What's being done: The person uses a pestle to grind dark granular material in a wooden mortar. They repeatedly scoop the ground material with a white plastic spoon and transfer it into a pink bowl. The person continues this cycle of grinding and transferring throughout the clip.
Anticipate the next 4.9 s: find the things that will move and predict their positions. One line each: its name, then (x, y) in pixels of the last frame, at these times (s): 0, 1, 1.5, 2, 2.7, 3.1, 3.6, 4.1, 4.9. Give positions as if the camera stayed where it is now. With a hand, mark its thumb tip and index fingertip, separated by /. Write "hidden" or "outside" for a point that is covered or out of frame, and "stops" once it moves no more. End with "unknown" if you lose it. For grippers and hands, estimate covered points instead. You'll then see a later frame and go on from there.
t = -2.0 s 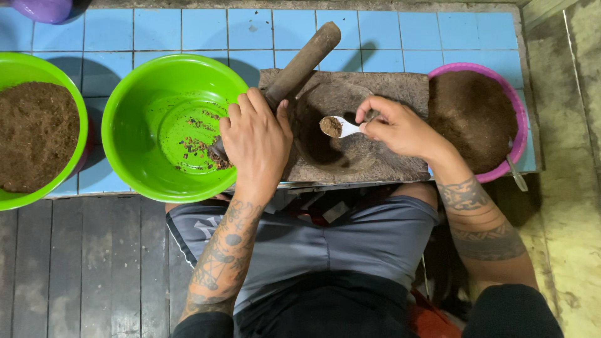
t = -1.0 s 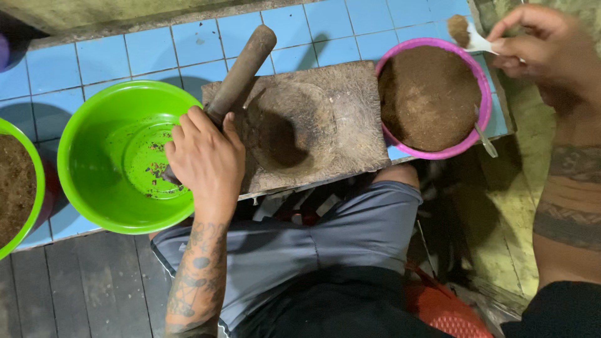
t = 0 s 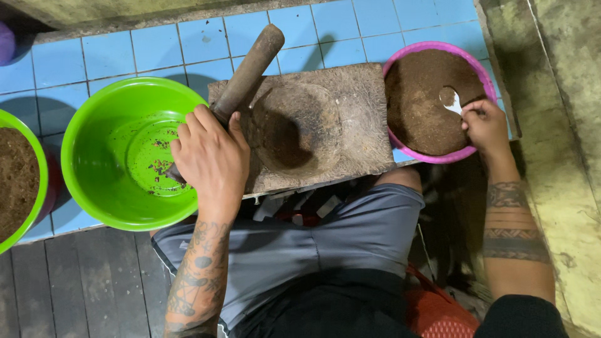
white plastic spoon: (455, 105) (442, 105) (447, 103) (466, 101) (441, 105) (437, 107) (422, 133) (442, 111) (457, 89)
right hand: (466, 114)/(463, 114) (451, 119)/(449, 112) (457, 117)/(453, 113) (475, 112)/(469, 108) (450, 115)/(446, 112) (448, 122)/(446, 117) (431, 145)/(430, 141) (449, 123)/(448, 120) (471, 98)/(465, 91)

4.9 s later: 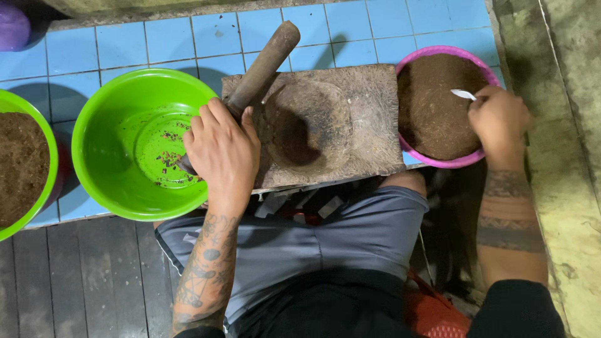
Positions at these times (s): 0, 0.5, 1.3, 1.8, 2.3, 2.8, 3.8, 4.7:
white plastic spoon: (467, 95) (453, 105) (446, 129) (463, 97) (450, 110) (447, 124) (451, 105) (457, 116)
right hand: (481, 105)/(475, 98) (462, 116)/(457, 112) (454, 140)/(450, 136) (476, 103)/(469, 98) (461, 120)/(455, 117) (461, 134)/(454, 129) (466, 113)/(456, 111) (471, 126)/(465, 121)

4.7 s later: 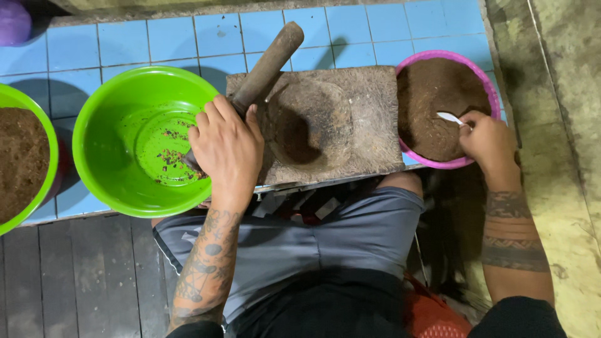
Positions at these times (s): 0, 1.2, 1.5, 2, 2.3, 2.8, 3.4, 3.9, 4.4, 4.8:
white plastic spoon: (453, 118) (456, 85) (381, 88) (300, 132) (307, 141) (309, 142) (314, 132) (310, 144) (307, 147) (307, 139)
right hand: (467, 128)/(461, 124) (466, 97)/(463, 96) (391, 94)/(391, 88) (316, 130)/(319, 133) (316, 141)/(325, 143) (318, 142)/(324, 142) (325, 133)/(336, 137) (318, 140)/(331, 144) (319, 136)/(330, 144) (319, 129)/(326, 138)

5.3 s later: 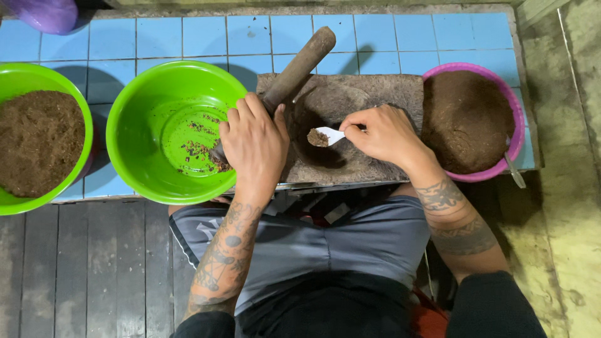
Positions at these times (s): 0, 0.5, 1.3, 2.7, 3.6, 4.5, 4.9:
white plastic spoon: (332, 136) (332, 132) (334, 125) (483, 130) (475, 127) (474, 124) (466, 129)
right hand: (347, 128)/(346, 138) (349, 128)/(349, 136) (352, 127)/(352, 123) (502, 138)/(491, 141) (490, 135)/(489, 135) (490, 134)/(487, 132) (478, 137)/(477, 136)

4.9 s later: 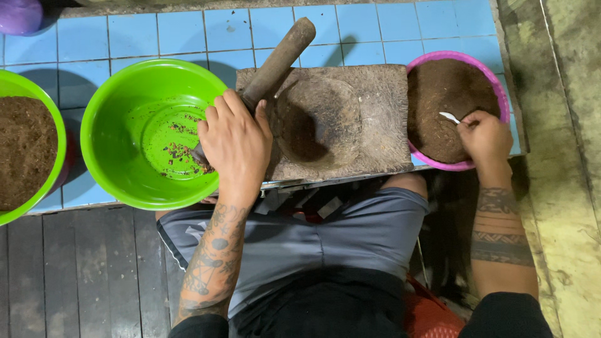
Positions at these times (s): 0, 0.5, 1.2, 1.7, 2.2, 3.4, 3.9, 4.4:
white plastic spoon: (452, 118) (479, 94) (455, 105) (451, 122) (455, 116) (451, 118) (457, 109) (455, 114)
right hand: (464, 126)/(463, 124) (496, 101)/(492, 98) (469, 112)/(463, 109) (465, 128)/(458, 127) (472, 122)/(464, 119) (465, 123)/(457, 121) (477, 111)/(466, 111) (470, 120)/(462, 117)

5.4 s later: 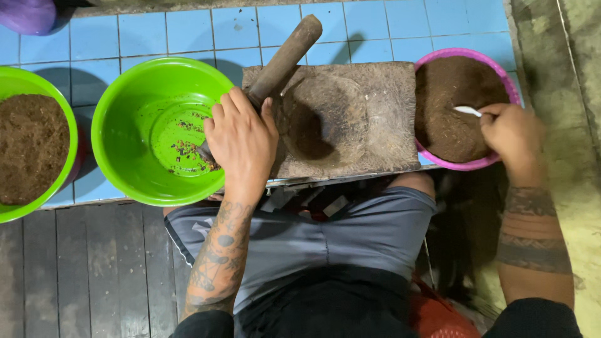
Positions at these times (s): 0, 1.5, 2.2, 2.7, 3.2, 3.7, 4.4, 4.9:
white plastic spoon: (470, 111) (317, 112) (319, 126) (320, 129) (321, 135) (316, 132) (318, 143) (316, 125)
right hand: (488, 117)/(481, 115) (329, 113)/(337, 114) (330, 121)/(337, 124) (331, 122)/(342, 131) (328, 133)/(342, 134) (324, 132)/(335, 130) (319, 138)/(338, 133) (325, 126)/(335, 124)

